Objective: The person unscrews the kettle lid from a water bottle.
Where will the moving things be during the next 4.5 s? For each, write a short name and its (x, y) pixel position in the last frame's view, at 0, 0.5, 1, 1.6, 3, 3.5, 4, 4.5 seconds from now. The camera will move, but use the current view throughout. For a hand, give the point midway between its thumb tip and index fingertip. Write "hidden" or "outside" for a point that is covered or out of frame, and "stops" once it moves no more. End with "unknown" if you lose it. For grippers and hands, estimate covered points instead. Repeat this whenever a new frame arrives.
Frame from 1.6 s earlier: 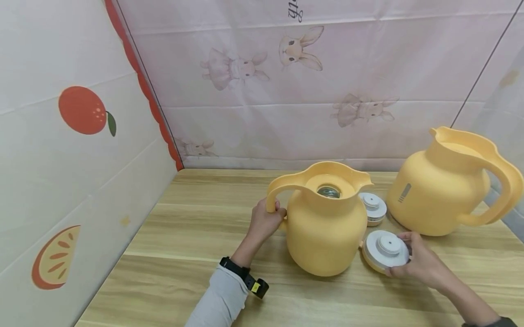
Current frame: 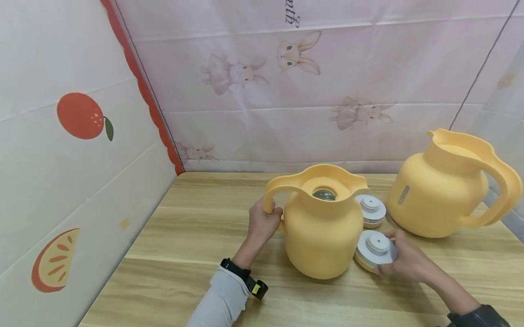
yellow thermos kettle: (322, 224) (312, 220) (298, 212) (286, 205) (278, 183) stops
white and yellow kettle lid: (375, 251) (363, 246) (348, 235) (334, 225) (323, 205) stops
left hand: (270, 212) (264, 210) (252, 206) (240, 202) (236, 183) (237, 180) stops
right hand: (377, 251) (365, 248) (350, 237) (337, 225) (326, 208) stops

